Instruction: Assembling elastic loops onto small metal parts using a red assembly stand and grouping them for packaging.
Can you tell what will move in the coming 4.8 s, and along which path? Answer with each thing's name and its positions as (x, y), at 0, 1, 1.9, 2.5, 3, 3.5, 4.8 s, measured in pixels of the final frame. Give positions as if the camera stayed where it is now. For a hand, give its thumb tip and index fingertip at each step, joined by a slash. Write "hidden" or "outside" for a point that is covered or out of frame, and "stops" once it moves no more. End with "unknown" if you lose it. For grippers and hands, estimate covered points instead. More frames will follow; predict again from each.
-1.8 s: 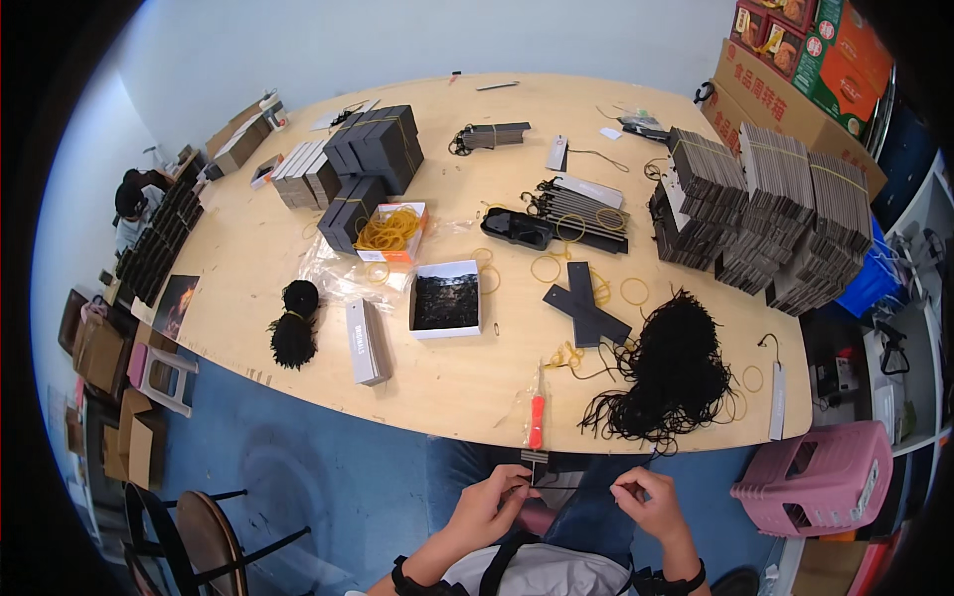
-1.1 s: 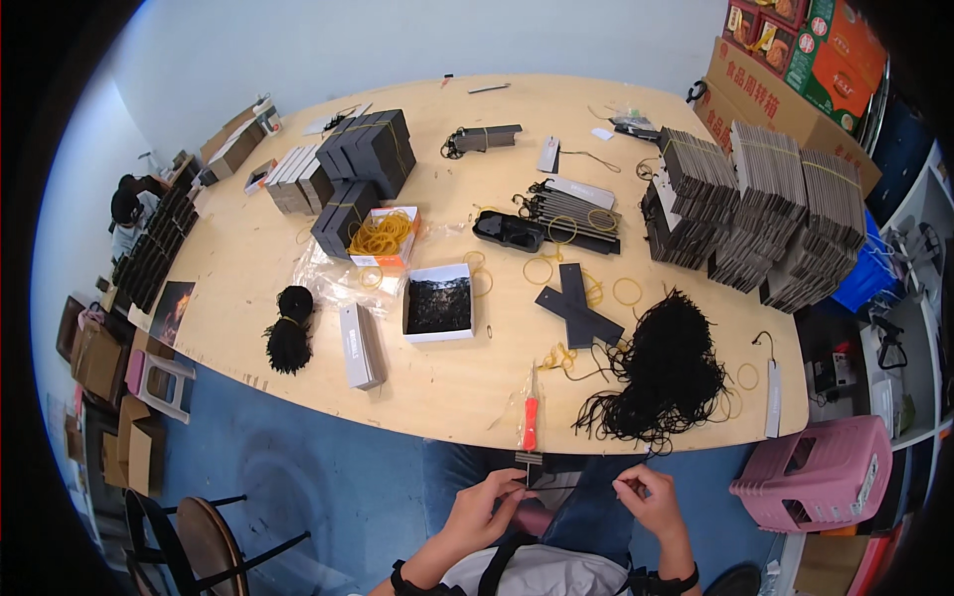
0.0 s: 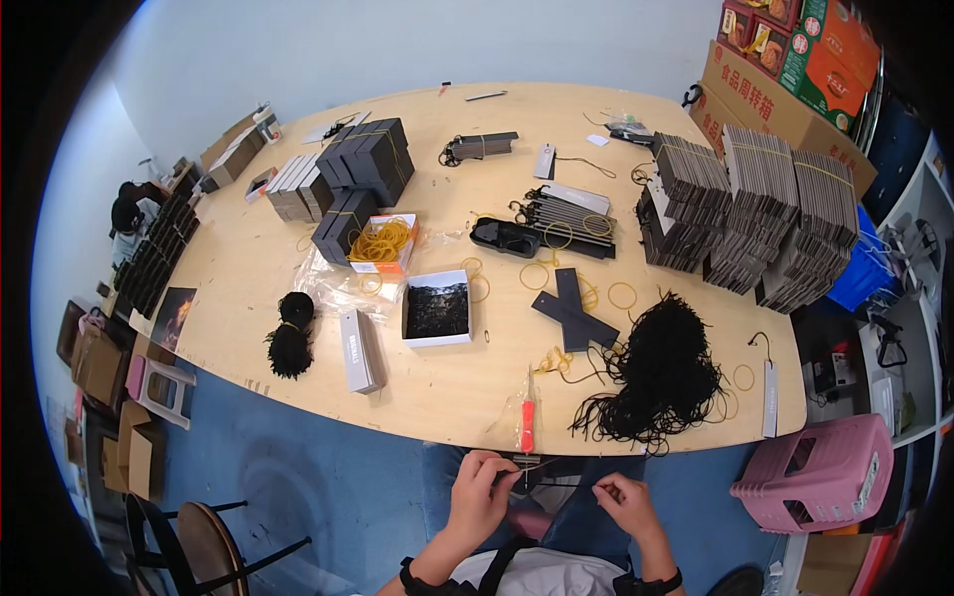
black elastic loop: (558, 483) (561, 481) (558, 493) (555, 499) (535, 511) (536, 508) (542, 518)
left hand: (515, 474)/(512, 465) (513, 473)/(518, 464) (517, 496)/(518, 490) (516, 495)/(515, 489) (526, 511)/(524, 506) (527, 508)/(526, 504) (537, 525)/(541, 515)
right hand: (596, 491)/(600, 488) (598, 485)/(602, 483) (593, 490)/(597, 487) (583, 500)/(589, 495) (547, 511)/(548, 505) (546, 510)/(547, 503) (547, 537)/(532, 514)

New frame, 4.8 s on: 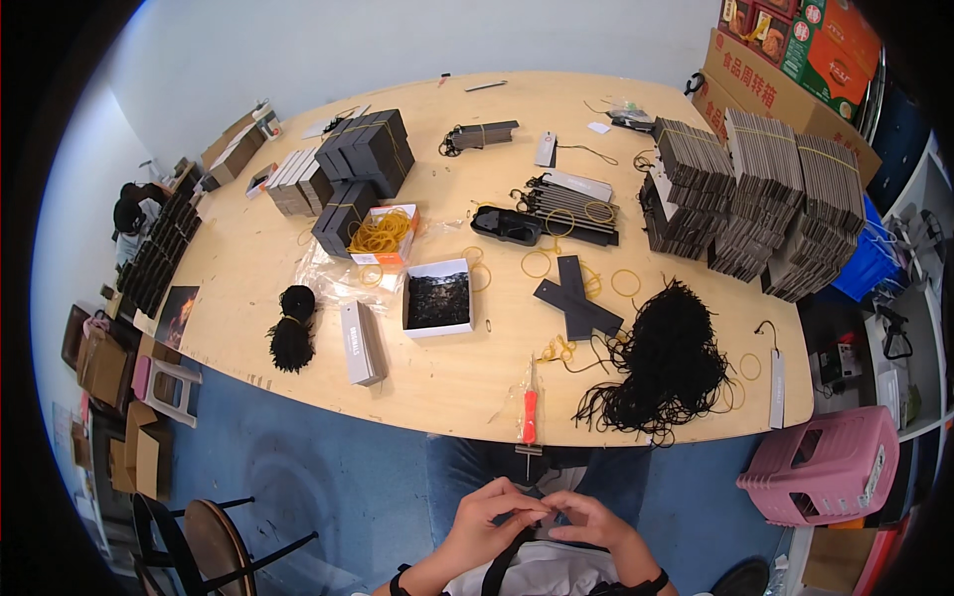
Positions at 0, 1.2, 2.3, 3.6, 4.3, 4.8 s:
gray paper hang tag: (546, 521) (570, 490) (778, 382) (776, 392) stops
black elastic loop: (544, 511) (493, 460) (765, 329) stops
black elastic loop: hidden hidden hidden (602, 401) (592, 411) (586, 418)
left hand: (541, 517)/(544, 508) (448, 438)/(441, 435) (496, 418)/(498, 407) (499, 360)/(490, 351) (507, 367)/(506, 355) (523, 416)/(520, 410)
right hand: (551, 530)/(536, 506) (573, 509)/(582, 473) (771, 396)/(790, 395) (601, 396)/(610, 395) (578, 404)/(580, 396) (596, 419)/(594, 412)

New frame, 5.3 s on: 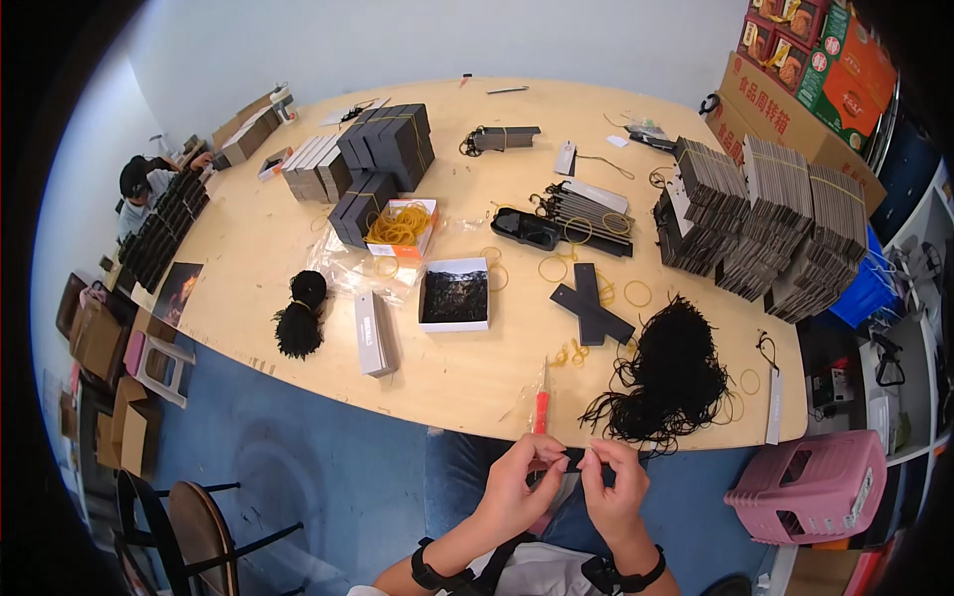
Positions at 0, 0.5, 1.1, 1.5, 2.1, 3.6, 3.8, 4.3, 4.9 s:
black elastic loop: (575, 460) (570, 461) (561, 470) (496, 428) (573, 482) (578, 521) (578, 527) (572, 533) (570, 514)
left hand: (563, 464)/(557, 449) (562, 467)/(553, 451) (546, 454)/(546, 450) (449, 414)/(449, 414) (565, 497)/(576, 487) (569, 520)/(572, 513) (572, 527)/(577, 522) (567, 538)/(569, 534) (566, 515)/(572, 513)
right hand: (585, 454)/(594, 441) (577, 454)/(581, 447) (580, 464)/(587, 458) (619, 485)/(610, 478) (578, 484)/(589, 480) (579, 516)/(580, 508) (577, 521)/(577, 514) (574, 529)/(573, 522) (568, 510)/(576, 501)

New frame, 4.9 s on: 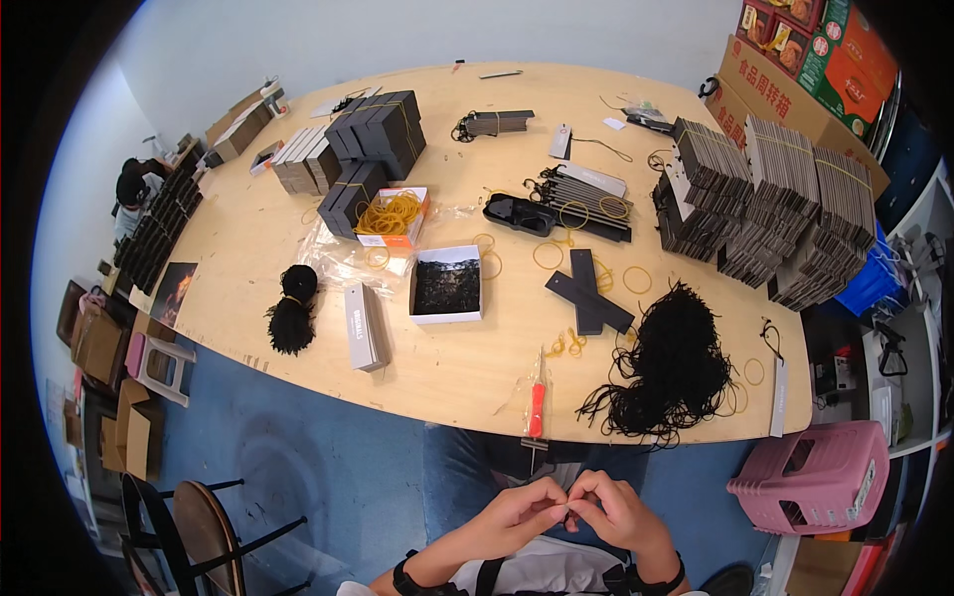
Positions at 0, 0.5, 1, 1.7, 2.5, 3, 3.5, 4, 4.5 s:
left hand: (563, 512)/(570, 510) (558, 506)/(560, 508) (556, 498)/(560, 500) (565, 502)/(568, 502) (563, 497)/(564, 496) (557, 491)/(561, 488) (556, 498)/(558, 502) (562, 505)/(564, 498) (558, 509)/(561, 507)
right hand: (566, 506)/(574, 497) (569, 503)/(571, 491) (572, 499)/(572, 490) (570, 494)/(578, 484) (581, 498)/(586, 492) (579, 505)/(581, 501) (584, 493)/(587, 490) (581, 498)/(586, 495) (573, 502)/(574, 498)

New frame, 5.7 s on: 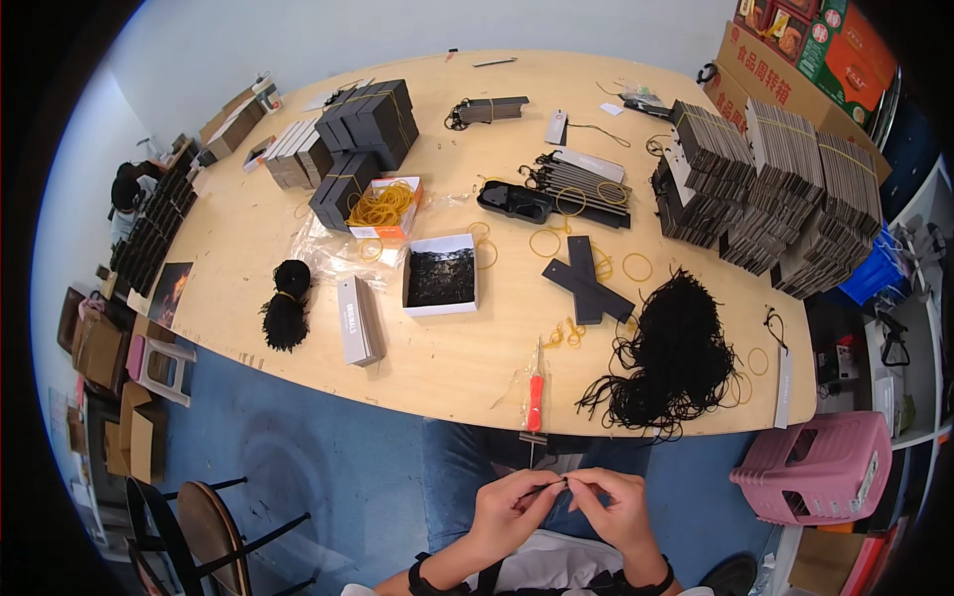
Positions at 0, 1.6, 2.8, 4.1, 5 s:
black elastic loop: (563, 481) (547, 478) (566, 487) (568, 507) (571, 504)
left hand: (556, 488)/(558, 478) (549, 480)/(556, 474) (555, 489)/(558, 483) (561, 509)/(567, 508) (565, 504)/(566, 508)
right hand: (575, 483)/(570, 477) (571, 482)/(568, 473) (580, 489)/(584, 485) (578, 511)/(584, 512) (582, 509)/(584, 503)

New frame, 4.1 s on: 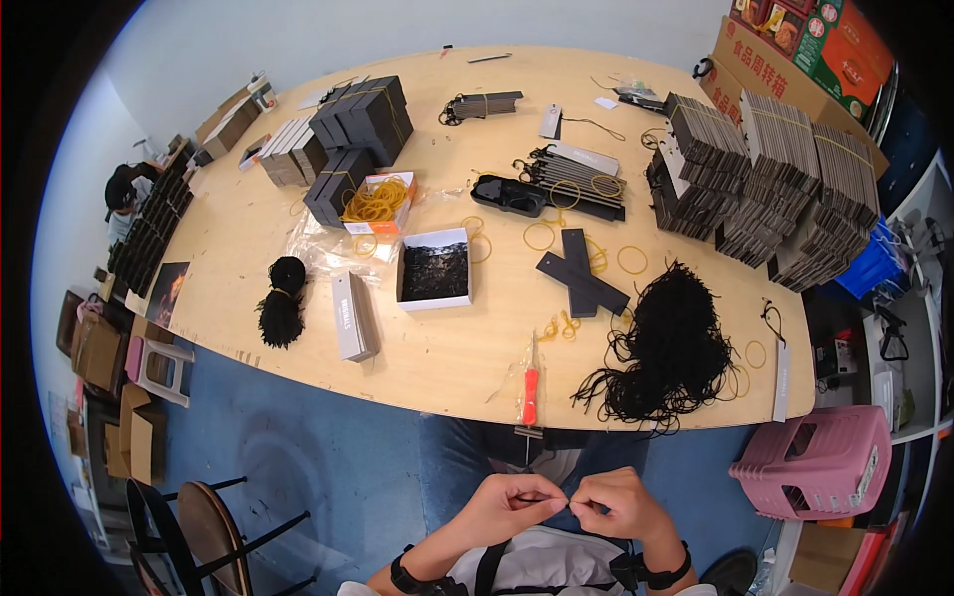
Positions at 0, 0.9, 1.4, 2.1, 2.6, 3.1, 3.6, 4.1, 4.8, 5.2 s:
black elastic loop: (565, 502) (568, 499) (565, 494) (568, 516) (561, 468) (566, 455) stops
left hand: (558, 504)/(564, 503) (561, 499)/(563, 503) (560, 496)/(565, 495) (555, 509)/(552, 493) (510, 470)/(512, 462) (517, 454)/(515, 442) (516, 443)/(520, 434) (511, 442)/(515, 435) (519, 441)/(515, 433) (523, 444)/(511, 436)
right hand: (575, 506)/(581, 507) (578, 504)/(581, 498) (576, 508)/(580, 492) (581, 519)/(585, 517) (602, 473)/(607, 470) (619, 460)/(625, 457) (591, 464)/(595, 460) stops

